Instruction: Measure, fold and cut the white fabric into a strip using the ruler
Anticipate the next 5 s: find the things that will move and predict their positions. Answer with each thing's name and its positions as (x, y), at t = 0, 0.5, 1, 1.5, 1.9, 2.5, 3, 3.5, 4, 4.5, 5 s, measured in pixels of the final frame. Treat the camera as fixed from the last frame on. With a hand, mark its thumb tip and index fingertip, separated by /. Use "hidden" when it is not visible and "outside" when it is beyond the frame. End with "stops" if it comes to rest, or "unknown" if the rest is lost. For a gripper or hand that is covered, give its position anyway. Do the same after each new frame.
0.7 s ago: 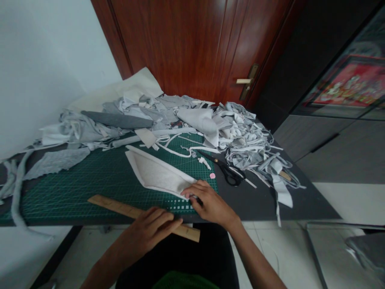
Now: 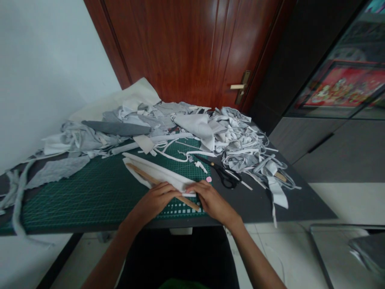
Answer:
wooden ruler: (162, 187) (161, 186) (158, 185) (154, 172) (152, 181) (147, 193) (146, 195) (147, 197) (147, 196) (143, 193) (141, 190)
white fabric piece with folded edge: (160, 175) (156, 172) (157, 171) (154, 170) (152, 172) (152, 179) (152, 179) (153, 179) (152, 178) (147, 181) (147, 182)
left hand: (172, 196)/(181, 196) (174, 193)/(180, 196) (172, 191)/(180, 193) (171, 178)/(179, 177) (176, 185)/(182, 184) (172, 197)/(181, 195) (172, 200)/(180, 197) (172, 203)/(181, 200) (174, 202)/(181, 196) (167, 194)/(178, 190) (173, 187)/(179, 181)
right hand: (200, 194)/(185, 193) (188, 177)/(180, 174) (182, 163)/(182, 161) (183, 166)/(180, 164) (183, 165)/(179, 163) (183, 165)/(180, 164) (184, 163)/(180, 162) (185, 161)/(181, 161) (184, 163)/(179, 161) (178, 178)/(175, 180) (183, 172)/(182, 179)

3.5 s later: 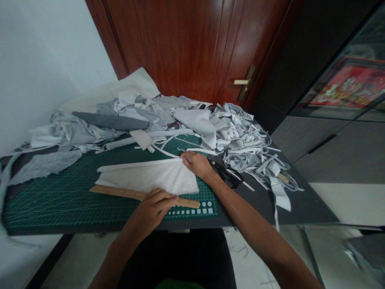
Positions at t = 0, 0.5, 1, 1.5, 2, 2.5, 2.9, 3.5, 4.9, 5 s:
wooden ruler: (143, 197) (144, 196) (139, 192) (137, 190) (138, 199) (139, 201) (142, 202) (143, 200) (143, 208) (143, 207)
white fabric piece with folded edge: (150, 177) (150, 176) (144, 180) (144, 181) (144, 183) (145, 183) (146, 186) (147, 189) (151, 191) (151, 192)
left hand: (170, 203)/(180, 200) (173, 202)/(180, 197) (166, 194)/(177, 189) (172, 186)/(178, 180) (175, 196)/(183, 191) (176, 201)/(183, 199) (174, 204)/(182, 203) (179, 203)/(184, 202) (174, 220)/(183, 210) (174, 221)/(183, 210)
right hand: (185, 159)/(180, 158) (184, 161)/(179, 159) (178, 177)/(174, 179) (182, 171)/(181, 178) (182, 171)/(179, 176) (183, 172)/(180, 177) (203, 204)/(192, 201) (213, 222)/(197, 216) (215, 217)/(205, 217) (215, 217)/(205, 217)

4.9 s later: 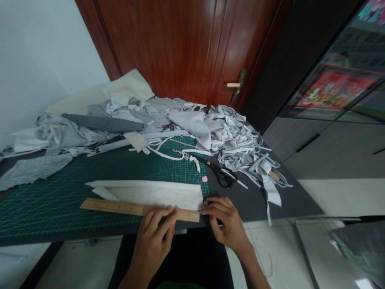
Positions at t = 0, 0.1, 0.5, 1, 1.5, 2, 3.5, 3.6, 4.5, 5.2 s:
wooden ruler: (139, 210) (139, 210) (139, 210) (139, 211) (137, 215) (138, 216) (169, 238) (179, 232) (218, 169) (160, 187)
white fabric piece with folded edge: (147, 193) (147, 194) (147, 194) (147, 195) (147, 195) (147, 194) (147, 190) (146, 192) (146, 194) (139, 192)
left hand: (171, 221)/(180, 210) (171, 222)/(180, 210) (174, 223)/(181, 210) (180, 228)/(181, 211) (167, 229)/(176, 219) (157, 229)/(163, 215) (162, 255)/(177, 253) (173, 251)/(189, 250) (173, 208)/(183, 200) (149, 208)/(156, 202)
right hand: (211, 215)/(202, 216) (211, 216)/(202, 216) (211, 216)/(202, 216) (210, 213)/(202, 207) (208, 216)/(200, 208) (202, 209)/(195, 205) (187, 189)/(178, 176) (191, 190)/(183, 180) (222, 195)/(216, 199) (166, 190)/(163, 191)

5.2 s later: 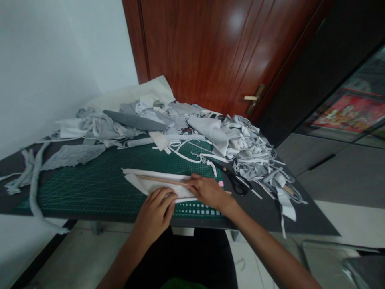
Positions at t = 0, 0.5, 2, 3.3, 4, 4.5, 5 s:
wooden ruler: (182, 184) (184, 178) (170, 190) (167, 203) (172, 181) (167, 197) (167, 204)
white fabric piece with folded edge: (165, 185) (159, 185) (154, 182) (153, 188) (154, 184) (158, 187) (159, 191)
left hand: (173, 201)/(178, 197) (152, 200)/(148, 208) (187, 171)/(187, 174) (189, 172)/(189, 172) (179, 175)/(181, 175) (185, 172)/(184, 174) (185, 172)/(185, 173)
right hand: (187, 187)/(183, 188) (193, 181)/(184, 175) (182, 190)/(173, 186) (178, 206)/(172, 196) (181, 178)/(174, 180) (177, 194)/(171, 193) (179, 204)/(170, 198)

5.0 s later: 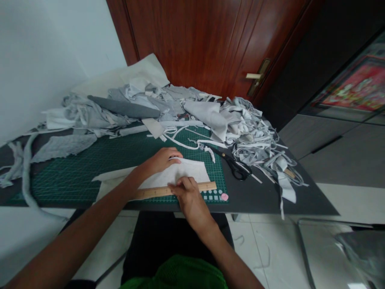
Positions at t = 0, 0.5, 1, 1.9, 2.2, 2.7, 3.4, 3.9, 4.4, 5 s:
wooden ruler: (162, 191) (165, 191) (171, 181) (168, 185) (167, 185) (166, 185) (156, 184) stops
white fabric piece with folded edge: (155, 179) (158, 179) (164, 170) (160, 170) (160, 170) (160, 167) stops
left hand: (181, 159)/(182, 160) (187, 160)/(185, 162) (192, 157)/(190, 157) (142, 155)/(143, 155) (144, 154)/(146, 154) (161, 190)/(170, 184) (138, 188)/(156, 185) (154, 193)/(164, 183) (192, 187)/(196, 184) (194, 188)/(197, 187)
right hand: (176, 191)/(165, 185) (176, 197)/(168, 184) (181, 188)/(171, 179) (179, 190)/(169, 184) (179, 190)/(167, 183) (183, 189)/(171, 180) (207, 175)/(200, 171) (208, 180)/(204, 179) (211, 183)/(207, 182) (213, 183)/(210, 184)

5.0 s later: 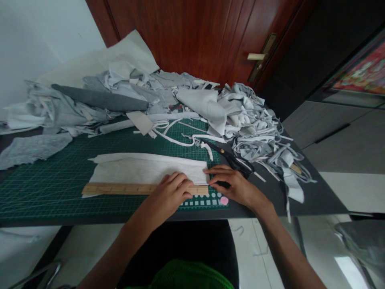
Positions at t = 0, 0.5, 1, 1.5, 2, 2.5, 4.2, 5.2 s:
black scissors: (234, 161) (234, 161) (234, 161) (234, 161) (234, 158) (234, 159) (265, 189) (250, 188)
left hand: (190, 193)/(193, 191) (192, 193)/(194, 189) (193, 191)/(196, 187) (193, 193)/(198, 188) (194, 192)/(200, 185) (192, 190)/(198, 188) (184, 194)/(193, 189) (181, 203)/(188, 191)
right hand: (211, 187)/(207, 187) (212, 187)/(208, 187) (213, 187)/(209, 187) (212, 185)/(208, 183) (237, 161)/(233, 157) (237, 164)/(236, 161) (280, 201)/(273, 198) (259, 193)/(254, 188)

